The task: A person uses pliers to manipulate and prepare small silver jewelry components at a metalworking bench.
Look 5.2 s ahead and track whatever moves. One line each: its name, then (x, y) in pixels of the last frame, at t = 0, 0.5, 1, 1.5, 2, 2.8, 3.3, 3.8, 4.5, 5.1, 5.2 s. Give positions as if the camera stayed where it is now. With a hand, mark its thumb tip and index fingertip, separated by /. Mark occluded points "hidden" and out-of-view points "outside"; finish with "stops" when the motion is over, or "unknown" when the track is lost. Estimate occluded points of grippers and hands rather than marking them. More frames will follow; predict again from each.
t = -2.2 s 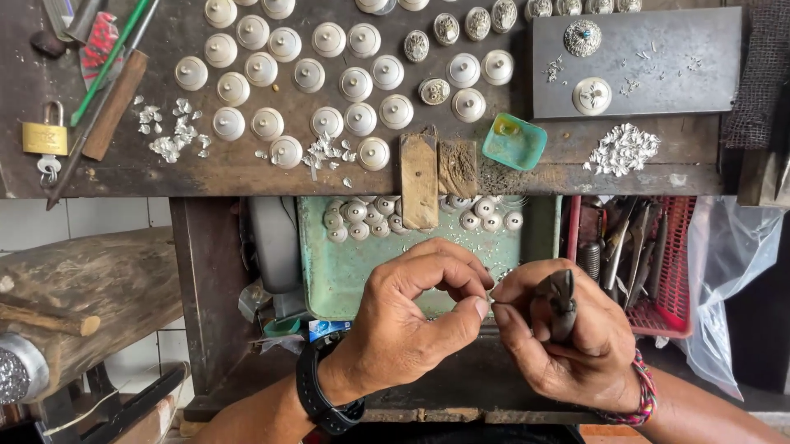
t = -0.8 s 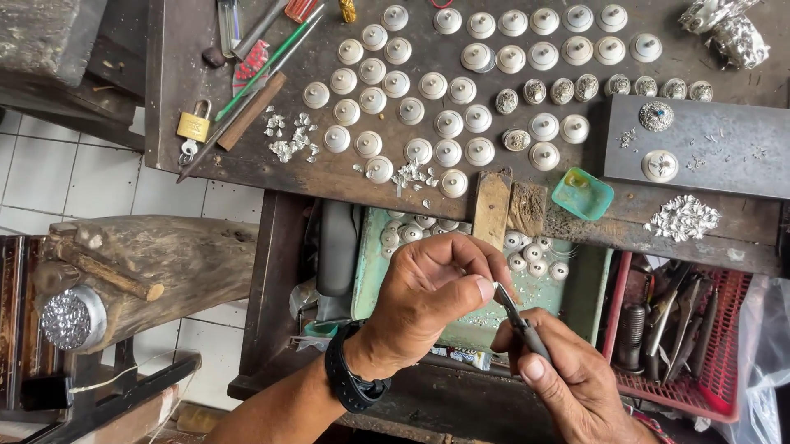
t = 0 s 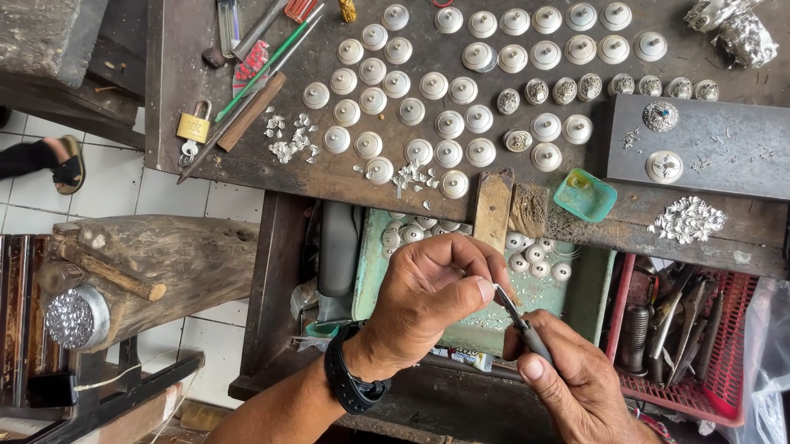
dark metal cutting pliers: (525, 328) (526, 329) (634, 365) (625, 358) (544, 326) (526, 324) (528, 324) (534, 315) (606, 315) outside outside
tiny silver leaf piece: (496, 286) (497, 286) (533, 326) (549, 332) (500, 298) (483, 285) (481, 286) (486, 284) hidden hidden hidden
left hand: (490, 288)/(484, 293) (490, 288)/(487, 294) (527, 324)/(523, 332) (543, 333)/(542, 333) (496, 299)/(490, 303) (479, 286)/(471, 289) (477, 287)/(470, 294) (484, 287)/(479, 292) (444, 239)/(443, 239) (556, 260)/(558, 258) (613, 261)/(622, 263)
right hand: (529, 363)/(504, 362) (526, 362)/(515, 359) (558, 346)/(599, 374) (556, 343)/(607, 380) (540, 355)/(521, 351) (528, 355)/(508, 348) (526, 354)/(533, 360) (534, 346)/(532, 351) (600, 353)/(583, 351) outside outside

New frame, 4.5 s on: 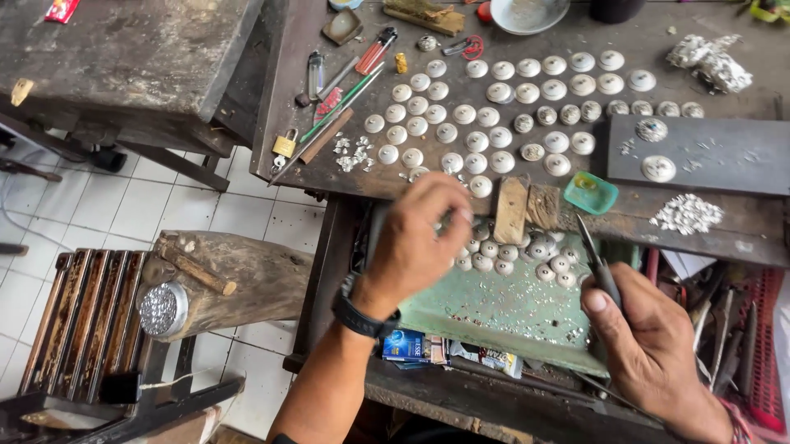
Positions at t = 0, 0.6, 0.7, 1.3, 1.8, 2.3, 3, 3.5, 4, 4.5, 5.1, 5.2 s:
dark metal cutting pliers: (601, 271) (558, 372) (564, 376) (569, 357) (548, 323) (557, 314) (638, 295) (630, 285) (612, 282) (544, 285) (535, 290) (535, 289)
tiny silver leaf piece: hidden hidden hidden hidden hidden hidden (578, 286) (567, 290) (553, 285) (510, 235) stops
left hand: (466, 211)/(466, 212) (555, 225)/(557, 222) (603, 226)/(609, 225) (685, 182)/(701, 180) (439, 163)/(446, 156) (454, 198)/(455, 187) (569, 290)/(566, 287) (556, 277)/(558, 273) (546, 279)/(544, 279) (506, 238)/(502, 240) (504, 233)/(498, 239) (505, 231)/(497, 240)
right hand: (595, 298)/(587, 309) (571, 397)/(596, 384) (591, 403)/(604, 387) (594, 384)/(611, 369) (544, 347)/(568, 344) (542, 305)/(556, 317) (584, 297)/(620, 285) (577, 292)/(611, 309) (563, 293)/(580, 304) (542, 304)/(526, 317) (533, 309)/(521, 320) (534, 308)/(517, 317)

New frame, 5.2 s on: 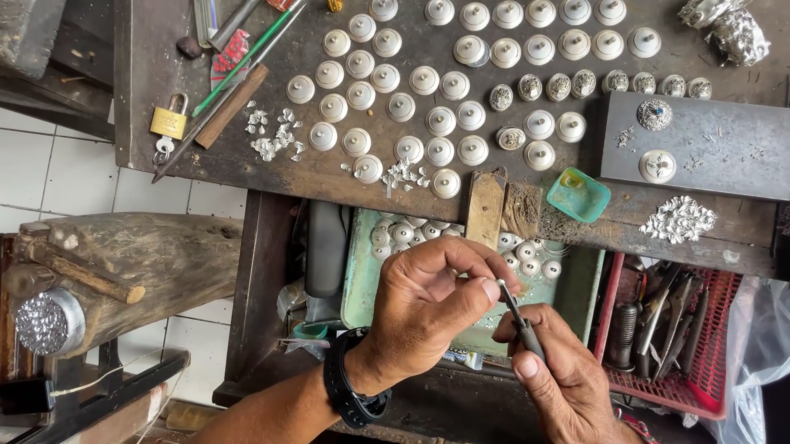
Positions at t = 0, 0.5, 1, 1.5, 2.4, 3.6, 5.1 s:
dark metal cutting pliers: (522, 326) (522, 325) (537, 322) (594, 306) (583, 327) (520, 325) (614, 340)
tiny silver leaf piece: (500, 282) (498, 281) (505, 285) (554, 319) (524, 306) (495, 282) (538, 330)
left hand: (499, 285)/(487, 295) (496, 283)/(488, 291) (501, 289)/(501, 293) (530, 336)/(527, 336) (518, 302)/(515, 312) (490, 281)/(488, 287) (525, 327)/(528, 334)
right hand: (524, 359)/(498, 354) (520, 356)/(504, 354) (537, 355)/(524, 359) (551, 320)/(579, 351) (549, 351)/(556, 358) (518, 356)/(504, 355) (547, 338)/(585, 369)

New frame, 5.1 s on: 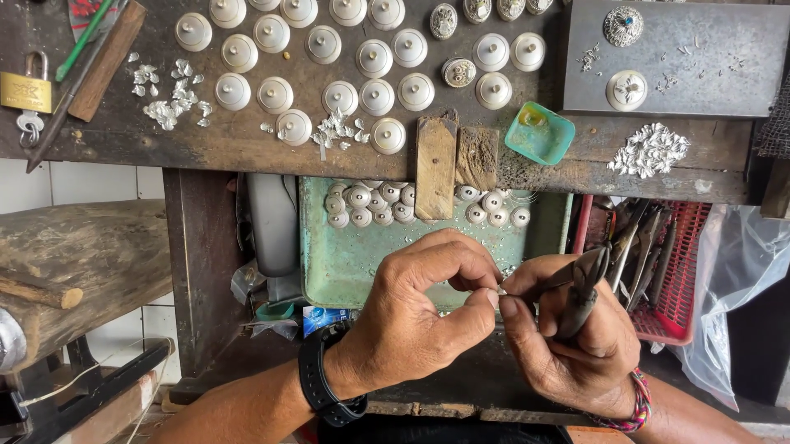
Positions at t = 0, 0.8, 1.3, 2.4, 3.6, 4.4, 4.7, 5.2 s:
dark metal cutting pliers: (583, 294) (566, 275) (478, 293) (485, 292) (480, 298) (498, 294) (595, 331) (646, 266)
tiny silver leaf piece: (500, 291) (484, 290) (433, 254) (437, 257) (445, 257) (450, 255) (517, 302) hidden
left hand: (485, 291)/(488, 298) (480, 288)/(477, 297) (425, 255)/(424, 267) (433, 258)/(425, 269) (443, 261)/(436, 268) (445, 260)/(444, 264) (500, 295)/(499, 301) (500, 279)/(514, 270)
right hand: (511, 298)/(552, 328) (504, 302)/(546, 334) (485, 335)/(459, 333) (485, 329)/(470, 317) (478, 340)/(460, 334) (489, 330)/(476, 329) (520, 320)/(604, 309) (607, 263)/(631, 272)

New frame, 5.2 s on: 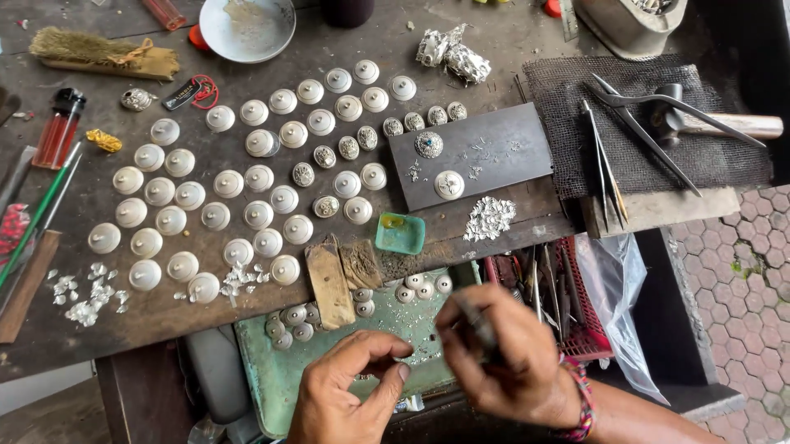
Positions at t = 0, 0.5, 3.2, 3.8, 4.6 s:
dark metal cutting pliers: (476, 327) (559, 207) hidden (495, 302) (439, 355)
left hand: (401, 364)/(407, 353) (393, 343)/(391, 327) (230, 309)/(231, 299) (250, 350)/(268, 335) (401, 374)/(389, 356)
right hand: (450, 334)/(469, 335) (515, 217)/(533, 250) (508, 244)/(517, 232) (447, 314)/(478, 337) (420, 372)/(439, 385)

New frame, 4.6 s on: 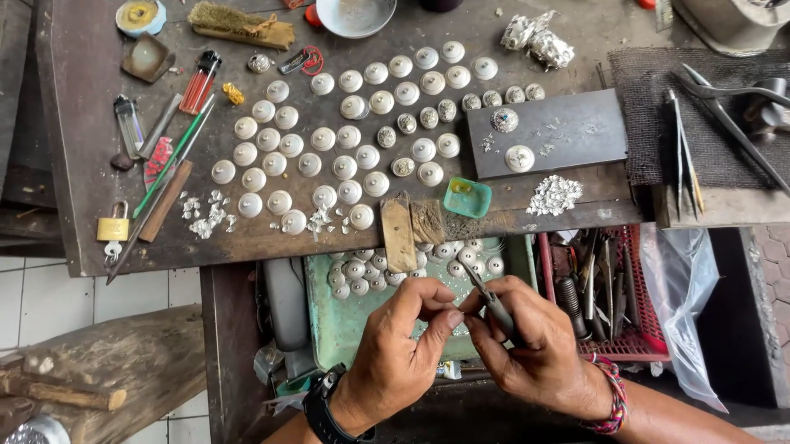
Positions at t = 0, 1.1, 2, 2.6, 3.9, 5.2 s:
dark metal cutting pliers: (492, 303) (481, 298) (434, 321) (434, 320) (501, 323) (436, 317)
tiny silver leaf piece: (462, 316) (427, 307) (384, 287) (384, 287) (444, 316) (383, 287)
left hand: (455, 315)/(446, 299) (423, 308)/(419, 319) (383, 288)/(378, 299) (384, 288)/(379, 299) (436, 317)/(441, 323) (376, 285)/(379, 291)
right hand: (473, 316)/(490, 329) (455, 326)/(490, 345) (438, 347)/(427, 349) (433, 345)/(439, 354) (457, 326)/(477, 330) (440, 344)/(430, 348)

